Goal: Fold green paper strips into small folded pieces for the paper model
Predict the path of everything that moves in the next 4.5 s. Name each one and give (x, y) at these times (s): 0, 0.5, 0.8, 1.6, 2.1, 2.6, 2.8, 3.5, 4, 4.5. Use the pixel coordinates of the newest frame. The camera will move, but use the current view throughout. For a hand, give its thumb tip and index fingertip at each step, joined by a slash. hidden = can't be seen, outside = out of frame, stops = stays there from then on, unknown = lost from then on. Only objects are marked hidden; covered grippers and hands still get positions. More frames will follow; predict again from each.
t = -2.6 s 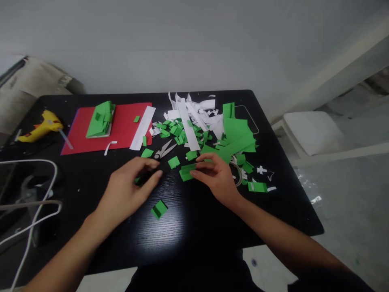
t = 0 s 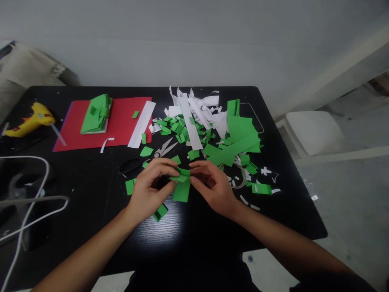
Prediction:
green folded paper strip: (182, 183) (186, 184) (186, 181) (184, 172) (186, 173) (185, 176) (185, 177) (187, 174) stops
left hand: (177, 178)/(178, 177) (179, 181)/(184, 178) (180, 184)/(185, 180) (179, 179)/(177, 177) (182, 178)/(172, 172) (182, 178)/(174, 174) (182, 178)/(174, 174) (183, 179)/(179, 173) (183, 179)/(185, 176) (183, 182)/(184, 170)
right hand: (189, 180)/(189, 167) (190, 180)/(191, 178) (189, 181)/(192, 175) (187, 181)/(187, 176) (185, 182)/(190, 179) (185, 181)/(199, 174) (185, 180)/(198, 173) (185, 180)/(195, 170) (185, 180)/(194, 174) (186, 185)/(187, 170)

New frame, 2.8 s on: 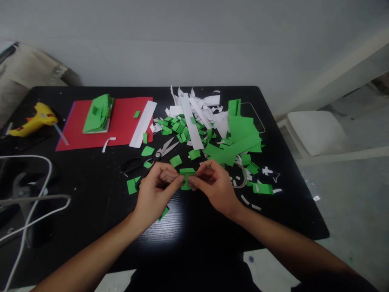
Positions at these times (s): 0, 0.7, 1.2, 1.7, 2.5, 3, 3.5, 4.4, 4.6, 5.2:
green folded paper strip: (187, 177) (189, 174) (189, 174) (186, 173) (191, 187) (192, 189) (194, 193) stops
left hand: (183, 178)/(175, 173) (184, 179)/(180, 173) (184, 178)/(186, 175) (185, 182)/(185, 170) (183, 177)/(185, 177) (180, 178)/(183, 176) (185, 182)/(186, 179) (183, 179)/(182, 181) (184, 180)/(180, 181) (182, 178)/(183, 175)
right hand: (186, 180)/(200, 173) (186, 180)/(196, 169) (186, 180)/(195, 173) (187, 185)/(188, 169) (190, 177)/(188, 174) (186, 182)/(187, 175) (185, 181)/(186, 177) (187, 180)/(184, 179) (187, 181)/(184, 180) (191, 173)/(189, 176)

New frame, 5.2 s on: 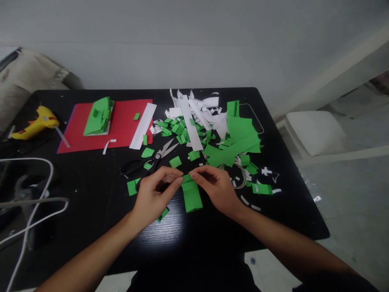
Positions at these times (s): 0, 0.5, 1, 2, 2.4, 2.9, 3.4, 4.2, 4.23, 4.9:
right hand: (190, 174)/(188, 177) (188, 178)/(188, 177) (186, 181)/(188, 179) (186, 180)/(187, 180) (188, 178)/(189, 179) (190, 174)/(190, 176) (189, 177)/(188, 174) (188, 180)/(188, 171) (188, 181)/(189, 171) (186, 184)/(189, 174)

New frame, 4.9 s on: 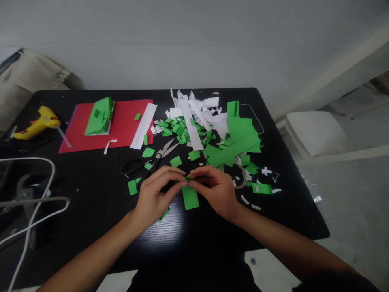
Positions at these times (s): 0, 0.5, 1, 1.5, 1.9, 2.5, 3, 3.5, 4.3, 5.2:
green folded paper strip: (190, 195) (188, 195) (188, 194) (190, 195) (191, 194) (183, 176) (186, 168) (186, 169) (188, 170) (183, 172)
left hand: (184, 183)/(186, 182) (182, 181)/(186, 182) (182, 180)/(182, 174) (182, 180)/(181, 178) (181, 178)/(182, 173) (176, 173)/(178, 171) (182, 178)/(184, 174) (179, 174)/(179, 173) (182, 180)/(181, 181) (181, 175)/(178, 181)
right hand: (187, 184)/(190, 174) (187, 183)/(187, 176) (190, 178)/(190, 177) (188, 178)/(188, 178) (190, 176)/(188, 176) (186, 187)/(187, 180) (188, 177)/(190, 176) (184, 190)/(185, 176) (187, 181)/(191, 180) (185, 186)/(192, 175)

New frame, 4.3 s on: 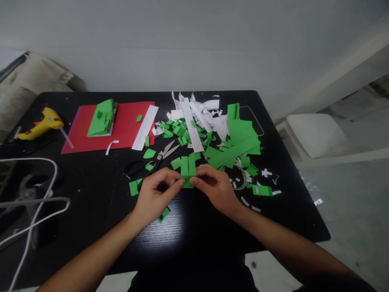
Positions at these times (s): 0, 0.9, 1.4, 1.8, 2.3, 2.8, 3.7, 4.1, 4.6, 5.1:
left hand: (183, 181)/(181, 182) (181, 177)/(179, 182) (179, 173)/(177, 182) (180, 174)/(177, 176) (161, 164)/(161, 165) (151, 173)/(144, 166) (151, 168)/(146, 163) (176, 179)/(174, 175) (180, 178)/(178, 182) (183, 182)/(179, 182)
right hand: (187, 182)/(192, 181) (186, 187)/(193, 176) (186, 189)/(191, 185) (188, 186)/(191, 181) (190, 183)/(191, 178) (193, 178)/(194, 164) (193, 178)/(196, 170) (192, 184)/(192, 185) (187, 188)/(191, 184) (186, 186)/(191, 175)

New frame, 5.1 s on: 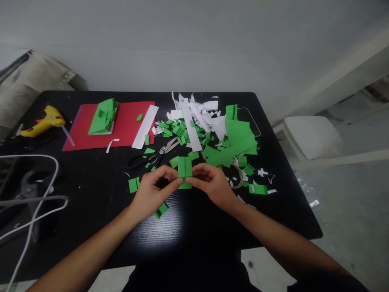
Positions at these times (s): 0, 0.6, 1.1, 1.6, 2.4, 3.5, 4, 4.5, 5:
green folded paper strip: (185, 172) (185, 182) (185, 186) (183, 180) (183, 179) (184, 185) (183, 184) (183, 186) (182, 188)

